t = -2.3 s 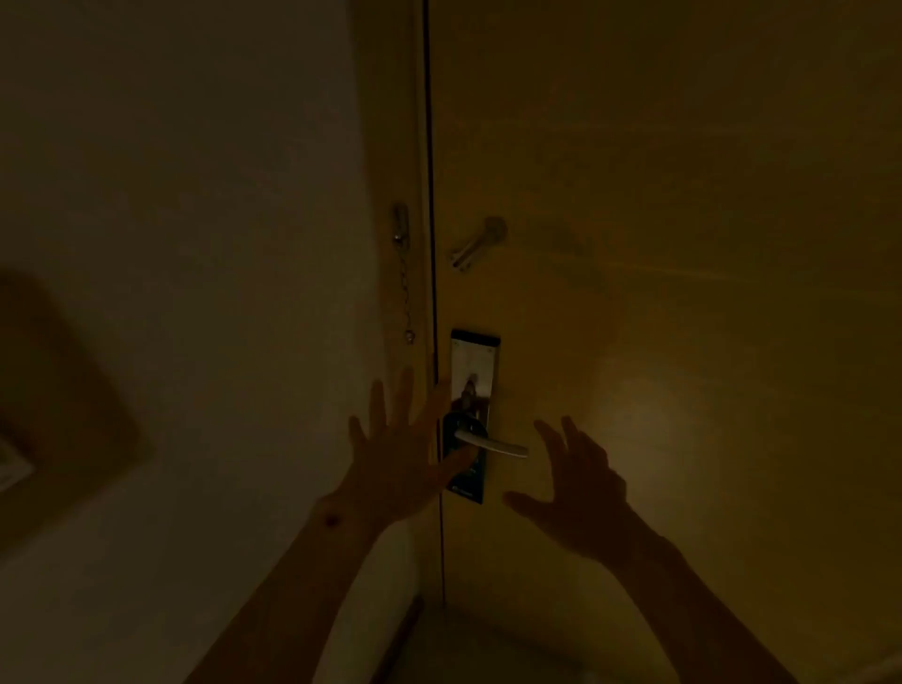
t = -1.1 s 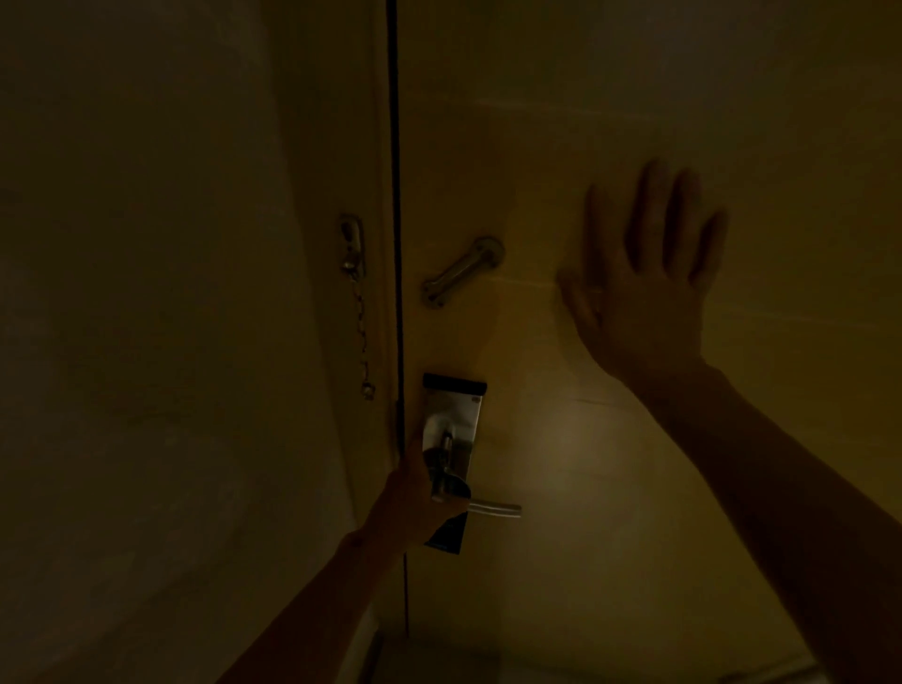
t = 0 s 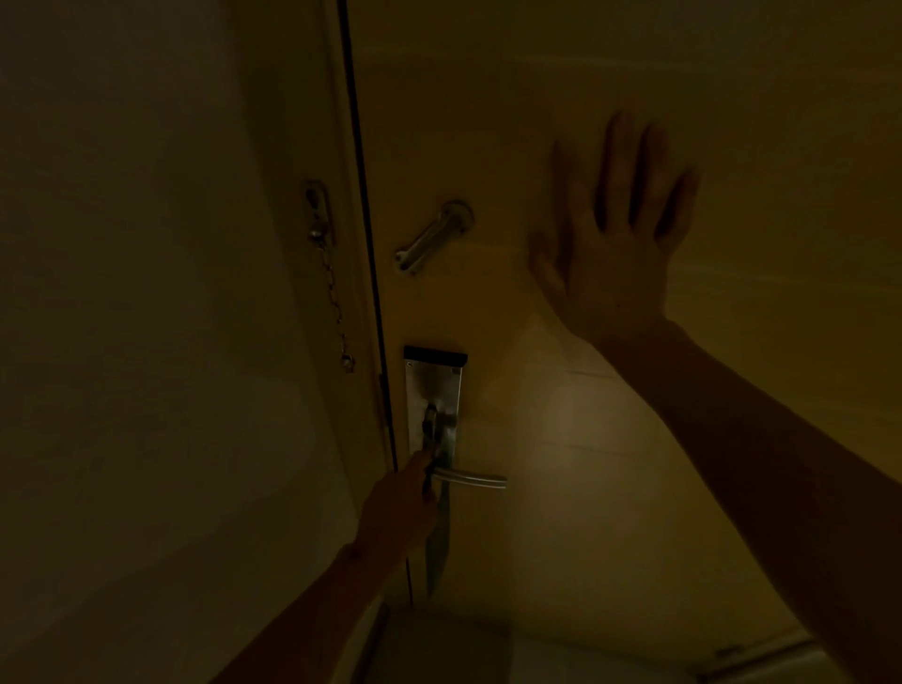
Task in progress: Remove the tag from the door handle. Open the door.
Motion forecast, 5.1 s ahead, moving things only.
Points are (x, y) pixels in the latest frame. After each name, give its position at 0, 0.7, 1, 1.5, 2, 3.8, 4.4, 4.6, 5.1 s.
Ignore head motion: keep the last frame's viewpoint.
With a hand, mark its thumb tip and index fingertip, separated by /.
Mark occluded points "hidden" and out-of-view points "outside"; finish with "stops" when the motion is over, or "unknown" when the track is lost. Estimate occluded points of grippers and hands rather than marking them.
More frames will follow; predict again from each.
blue door hanger tag: (438, 533) (503, 535) (412, 559) (377, 532) (377, 535) outside hidden hidden hidden
wooden door with lever handle: (620, 310) (620, 310) (620, 310) (578, 316) (568, 326) outside outside outside hidden
left hand: (427, 483)/(429, 443) (491, 485)/(498, 475) (400, 468)/(401, 496) (356, 486)/(358, 496) (368, 471)/(365, 479) outside unknown
right hand: (539, 223)/(574, 142) (542, 312)/(543, 232) (498, 367)/(505, 318) (457, 482)/(455, 464) (428, 474)/(441, 484) outside unknown

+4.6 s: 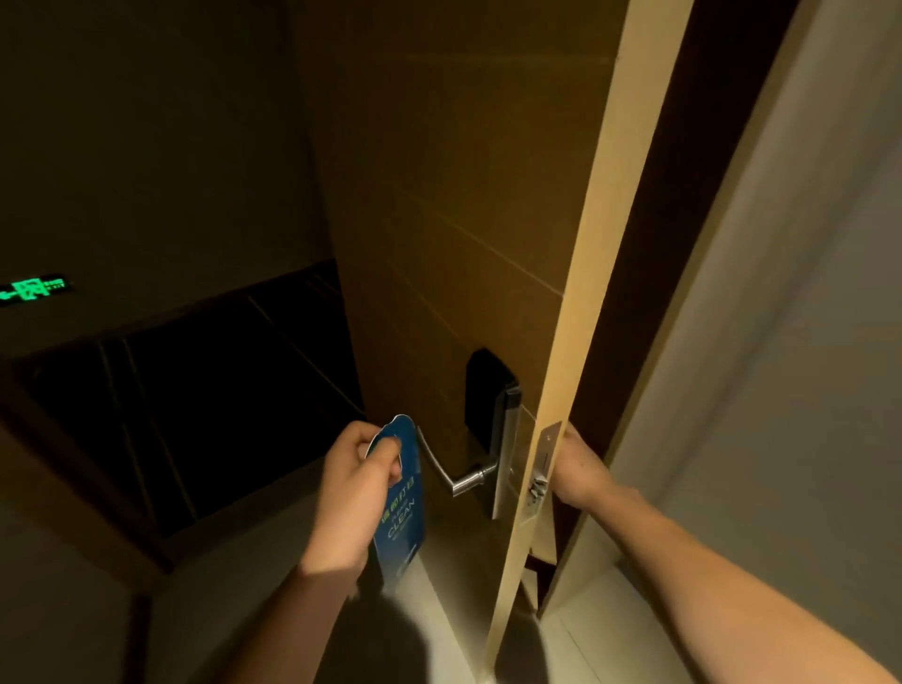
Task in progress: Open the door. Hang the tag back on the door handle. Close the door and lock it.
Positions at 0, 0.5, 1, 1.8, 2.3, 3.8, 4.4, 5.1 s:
blue door hanger tag: (400, 505) (474, 508) (447, 465) (444, 476) (476, 539) (431, 548) (234, 580) hidden
wooden door with lever handle: (479, 282) (507, 283) (508, 267) (486, 278) (484, 289) (444, 301) (288, 326) (146, 265)
left hand: (393, 445)/(397, 457) (466, 443)/(471, 451) (438, 411)/(445, 415) (428, 428)/(436, 421) (468, 493)/(467, 466) (419, 503)/(411, 476) (184, 529)/(199, 511) outside
right hand: (524, 465)/(519, 448) (566, 433)/(599, 395) (592, 317)/(626, 310) (549, 326)/(592, 322) (553, 327)/(594, 327) (447, 407)/(491, 379) (363, 506)/(322, 463) (134, 498)/(148, 496)

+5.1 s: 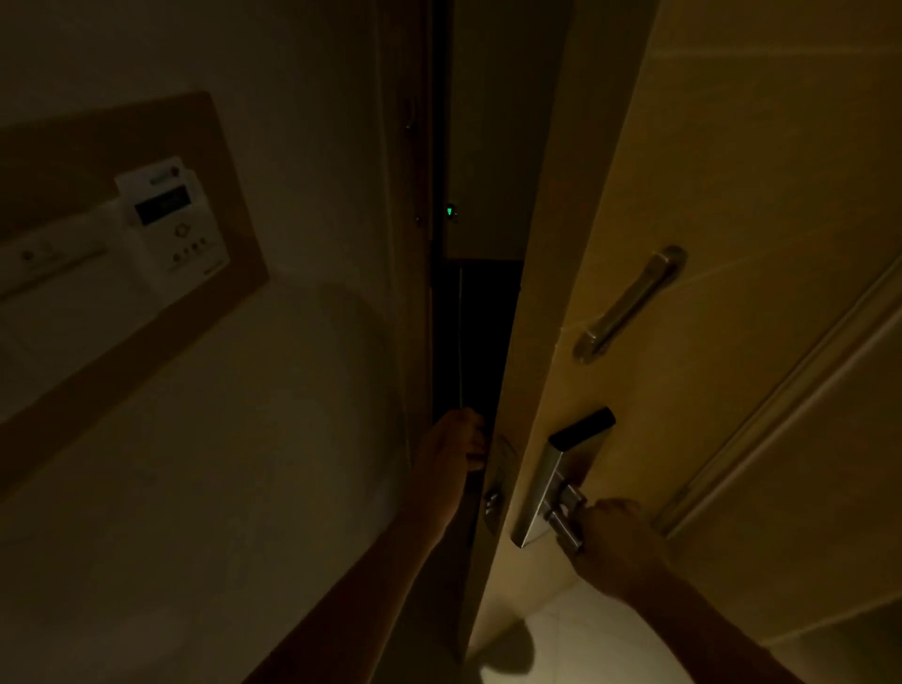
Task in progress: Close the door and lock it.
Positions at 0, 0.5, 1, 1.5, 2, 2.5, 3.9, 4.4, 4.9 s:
wooden door with lever handle: (676, 296) (586, 230) (546, 197) (534, 197) (529, 193) (531, 191) (527, 182) (529, 179) (540, 186)
left hand: (469, 423)/(492, 428) (468, 279)/(440, 241) (459, 223)/(432, 196) (444, 213)/(433, 220) (443, 210)/(427, 221) (448, 204)/(433, 206) (439, 196)/(445, 209) (440, 206)/(445, 214) (444, 205)/(439, 210)
right hand: (565, 532)/(571, 535) (483, 419)/(489, 420) (463, 348)/(465, 354) (457, 336)/(464, 346) (456, 333)/(465, 337) (455, 326)/(465, 331) (458, 319)/(467, 321) (457, 318)/(466, 323) (455, 315)/(458, 323)

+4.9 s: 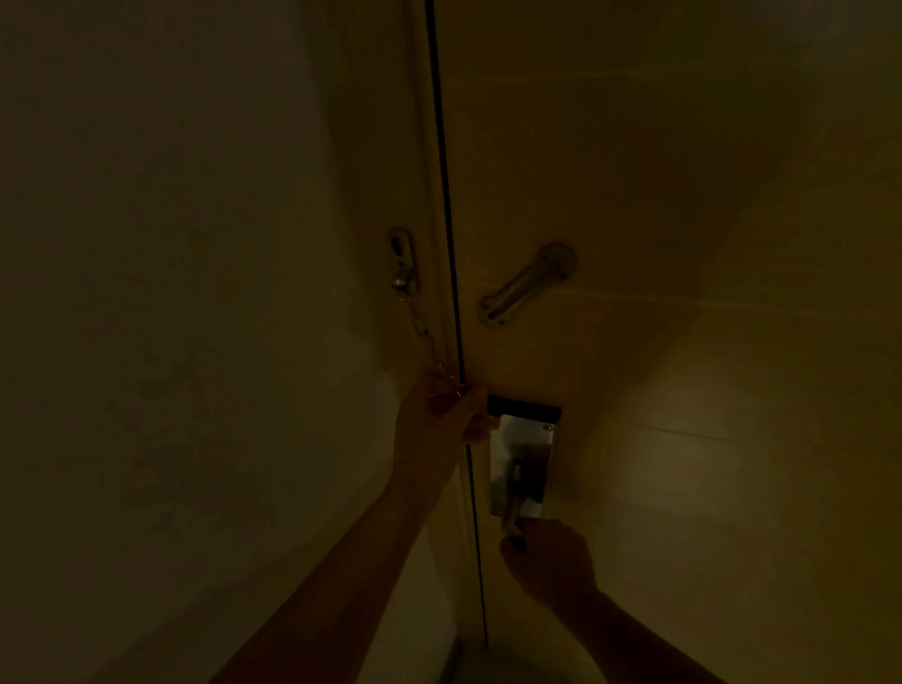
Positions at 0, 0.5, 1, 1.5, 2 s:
wooden door with lever handle: (669, 346) (709, 349) (736, 343) (736, 341) (798, 355)
left hand: (480, 388)/(473, 390) (483, 389)/(478, 386) (500, 400)/(487, 389) (476, 397)/(481, 389) (516, 436)/(457, 393)
right hand: (506, 529)/(511, 533) (526, 537)/(529, 515) (555, 556)/(552, 525) (558, 560)/(557, 529) (590, 560)/(585, 522)

